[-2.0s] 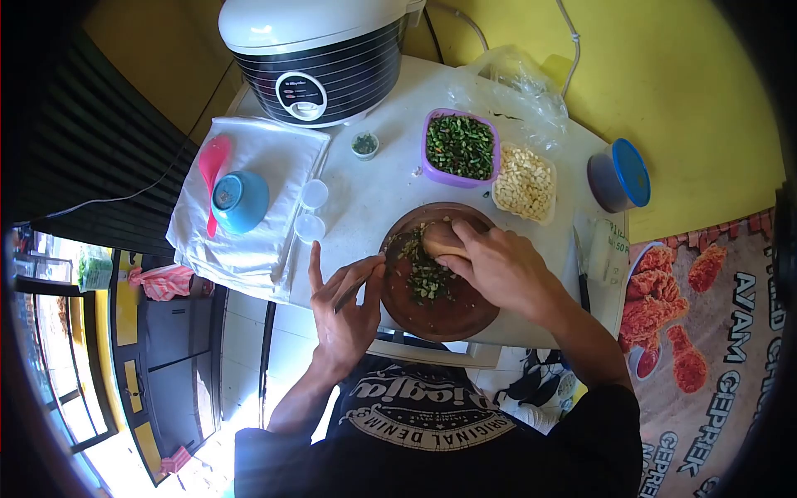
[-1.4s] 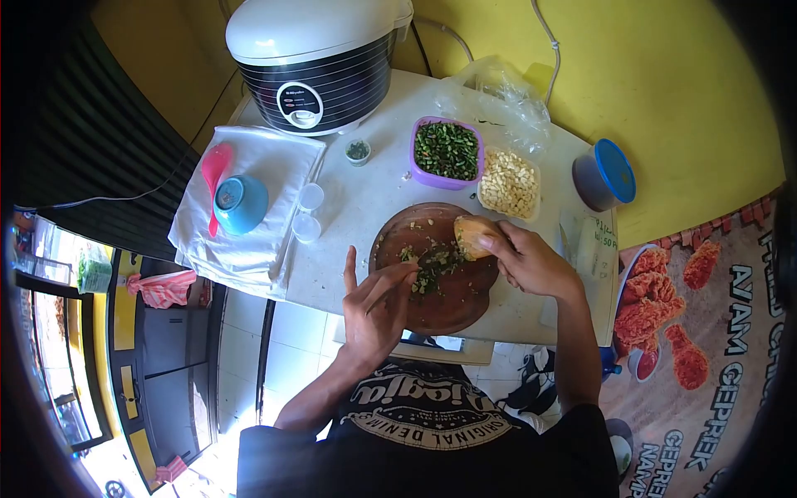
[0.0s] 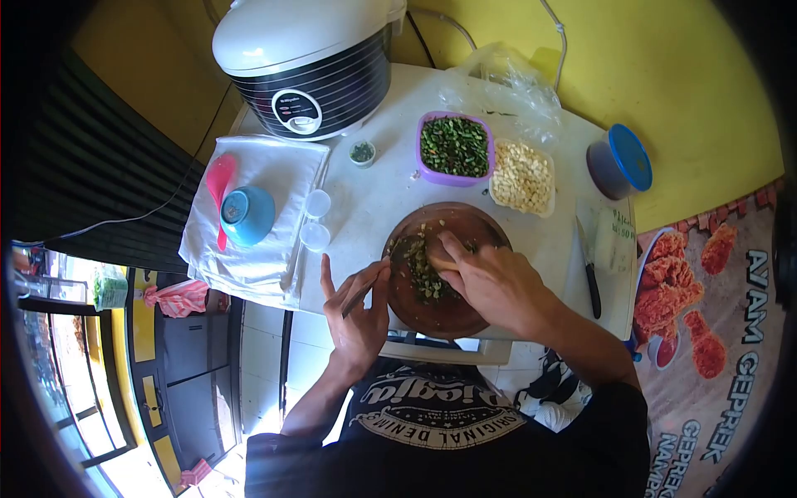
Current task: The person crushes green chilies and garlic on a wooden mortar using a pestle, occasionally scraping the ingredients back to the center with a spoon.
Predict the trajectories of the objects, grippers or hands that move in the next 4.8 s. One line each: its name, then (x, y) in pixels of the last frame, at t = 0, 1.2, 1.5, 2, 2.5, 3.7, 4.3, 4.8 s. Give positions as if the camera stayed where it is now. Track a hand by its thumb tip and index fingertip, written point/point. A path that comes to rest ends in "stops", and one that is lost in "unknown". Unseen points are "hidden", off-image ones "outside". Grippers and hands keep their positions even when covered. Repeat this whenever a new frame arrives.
wooden pestle: (445, 255) (471, 273) (444, 302) (488, 247) (467, 291) (440, 247) (482, 254) (459, 249)
metal spoon: (375, 279) (388, 296) (367, 292) (380, 279) (406, 293) (369, 263) (376, 272) (369, 273)
left hand: (384, 274)/(386, 265) (400, 296)/(402, 284) (379, 288)/(380, 277) (389, 278)/(390, 263) (414, 291)/(417, 279) (374, 263)/(375, 251) (383, 270)/(385, 258) (376, 272)/(377, 261)
right hand: (446, 271)/(449, 234) (470, 294)/(478, 250) (444, 331)/(430, 290) (494, 249)/(493, 231) (477, 304)/(473, 267) (448, 261)/(439, 226) (492, 262)/(482, 227) (466, 273)/(448, 238)

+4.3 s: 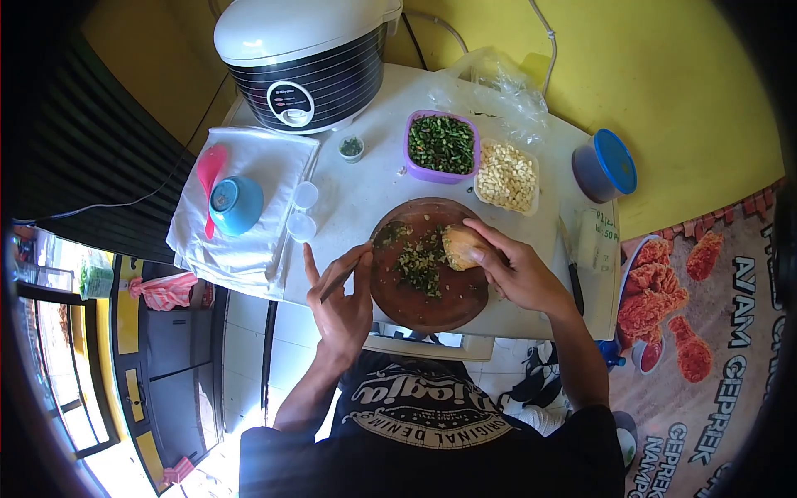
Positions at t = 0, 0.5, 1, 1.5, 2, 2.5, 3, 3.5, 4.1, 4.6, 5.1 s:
wooden pestle: (466, 248) (442, 242) (445, 242) (431, 248) (442, 241) (449, 233) (466, 266) (454, 236) (450, 236) stops
metal spoon: (360, 261) (353, 263) (360, 262) (353, 265) (358, 264) (359, 244) (358, 265) (368, 265) (370, 257) (372, 262) (361, 258)
left hand: (368, 259)/(370, 248) (360, 262)/(362, 251) (365, 260)/(369, 249) (363, 261)/(366, 254) (366, 263)/(369, 254) (367, 242)/(369, 229) (365, 262)/(367, 250) (376, 264)/(378, 251) (377, 258)/(381, 246) (381, 259)/(383, 248) (368, 255)/(372, 246)
right hand: (475, 255)/(466, 222) (449, 266)/(432, 232) (452, 256)/(437, 227) (439, 276)/(421, 241) (453, 256)/(434, 221) (456, 234)/(448, 202) (472, 270)/(463, 244) (458, 249)/(452, 221) (457, 248)/(445, 219) (451, 253)/(438, 220) (451, 244)/(438, 218)

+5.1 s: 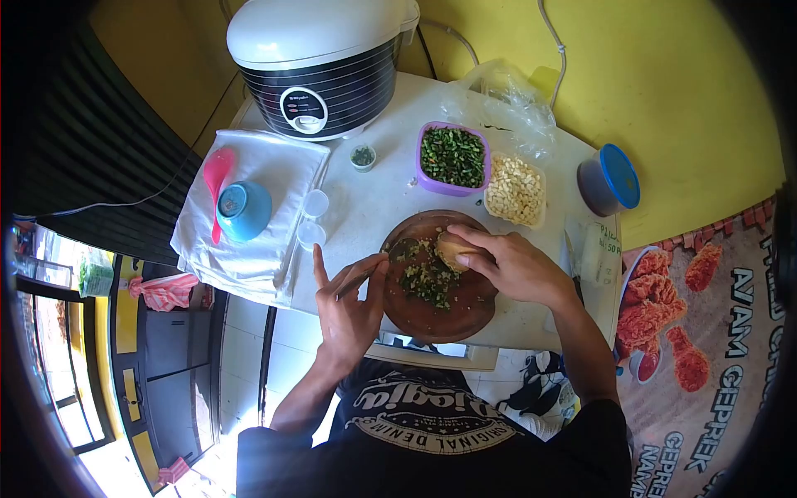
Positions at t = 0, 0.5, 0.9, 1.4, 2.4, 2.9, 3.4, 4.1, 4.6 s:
wooden pestle: (457, 250) (460, 248) (445, 251) (452, 270) (441, 258) (482, 257) (462, 266) (455, 254) (439, 239)
metal spoon: (374, 270) (388, 277) (366, 263) (386, 248) (366, 271) (395, 257) (376, 266) (366, 279) (369, 280)
left hand: (380, 267)/(385, 258) (396, 275)/(398, 263) (372, 262)/(374, 250) (395, 249)/(399, 237) (374, 270)/(377, 260) (405, 255)/(408, 244) (385, 270)/(387, 256) (374, 283)/(378, 270) (376, 281)/(381, 269)
right hand: (462, 257)/(450, 231) (464, 254)/(449, 218) (457, 257)/(453, 225) (460, 268)/(441, 241) (447, 268)/(440, 240) (492, 259)/(482, 231) (476, 266)/(465, 238) (465, 278)/(459, 242) (446, 254)/(441, 222)

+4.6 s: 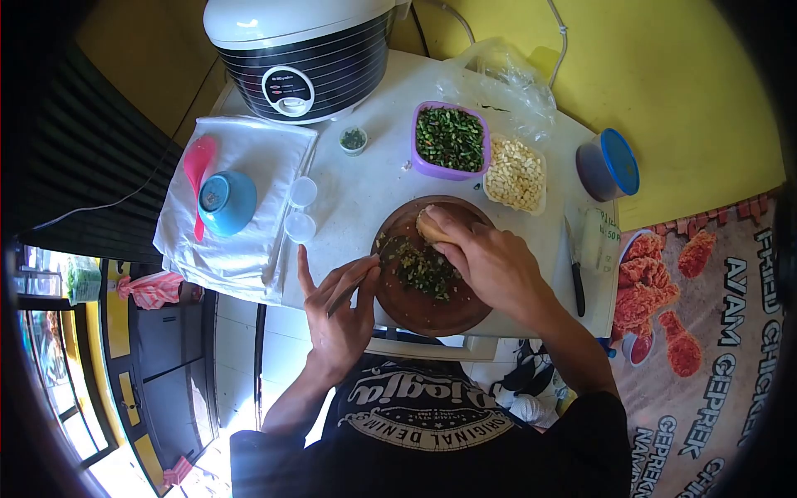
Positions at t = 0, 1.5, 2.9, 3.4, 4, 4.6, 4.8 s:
wooden pestle: (438, 228) (433, 254) (451, 273) (434, 249) (461, 238) (449, 263) (431, 244)
metal spoon: (365, 275) (367, 276) (359, 294) (354, 284) (352, 278) (358, 283) (359, 278)
left hand: (372, 275)/(376, 263) (374, 274)/(378, 263) (367, 290)/(370, 277) (365, 283)/(366, 269) (360, 274)/(362, 260) (367, 279)/(369, 265) (369, 276)/(371, 262)
right hand: (446, 244)/(440, 209) (440, 275)/(428, 235) (460, 301)/(449, 257) (445, 274)/(434, 233) (472, 242)/(457, 212) (455, 289)/(455, 243) (438, 266)/(433, 223)

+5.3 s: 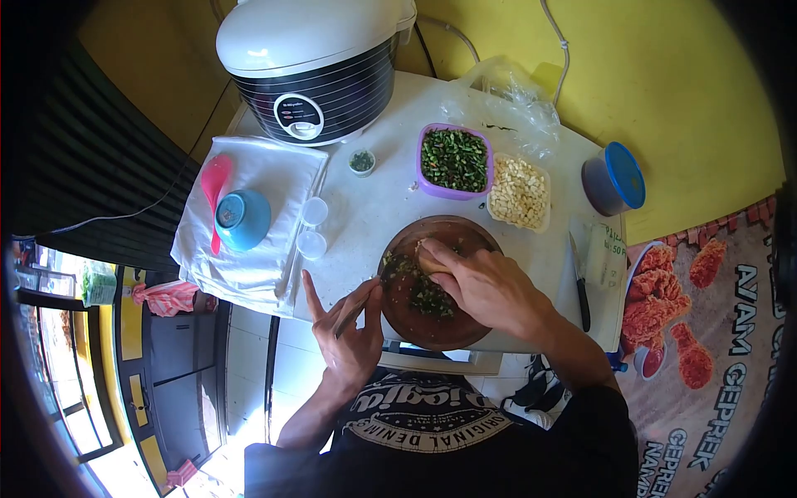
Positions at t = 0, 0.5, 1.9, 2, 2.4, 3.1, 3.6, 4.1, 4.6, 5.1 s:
wooden pestle: (432, 260) (464, 257) (437, 267) (436, 267) (436, 271) (460, 272) (449, 259) (462, 259) (442, 267) (430, 263)
metal spoon: (366, 299) (388, 280) (358, 295) (358, 293) (353, 294) (369, 296) (367, 291) (372, 281) (355, 290) (357, 293)
left hand: (376, 292)/(377, 281) (396, 283)/(397, 272) (368, 290)/(369, 278) (369, 288)/(369, 278) (363, 285)/(366, 277) (377, 292)/(379, 281) (377, 288)/(379, 275) (382, 281)/(385, 270) (365, 284)/(368, 275) (365, 288)/(368, 281)
right hand: (440, 278)/(436, 245) (474, 256)/(457, 226) (443, 287)/(433, 251) (444, 288)/(438, 254) (449, 281)/(439, 251) (468, 287)/(463, 251) (461, 290)/(437, 252) (470, 269)/(460, 238) (448, 287)/(439, 255) (431, 285)/(425, 249)

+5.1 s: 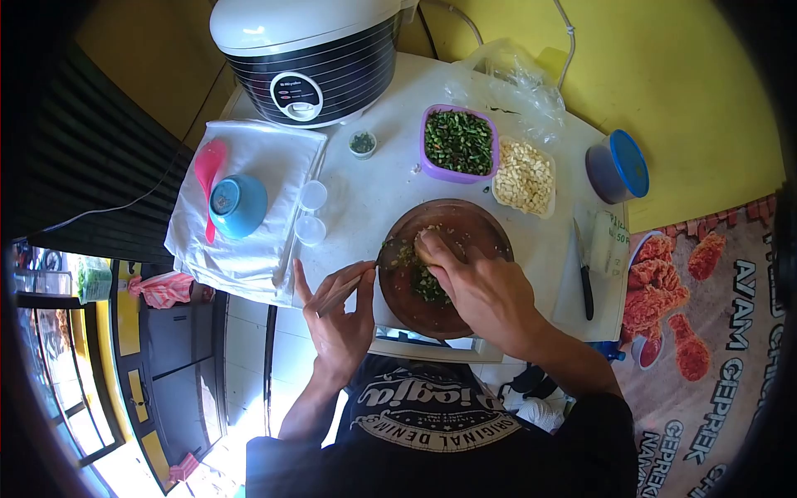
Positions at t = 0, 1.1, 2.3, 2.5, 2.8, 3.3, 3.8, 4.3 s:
wooden pestle: (435, 249) (473, 249) (445, 249) (450, 254) (437, 248) (439, 246) (488, 244) (472, 261)
metal spoon: (359, 280) (375, 283) (370, 284) (366, 288) (365, 286) (368, 282) (387, 248) (399, 277)
left hand: (368, 276)/(371, 268) (384, 280)/(387, 272) (381, 283)/(384, 273) (378, 285)/(379, 275) (377, 282)/(378, 273) (380, 279)/(382, 271) (398, 249)/(400, 237) (409, 276)/(414, 265)
right hand: (436, 272)/(429, 234) (478, 265)/(474, 221) (453, 260)/(448, 227) (456, 261)/(448, 231) (444, 270)/(438, 234) (448, 270)/(442, 230) (501, 252)/(490, 218) (475, 289)/(481, 238)

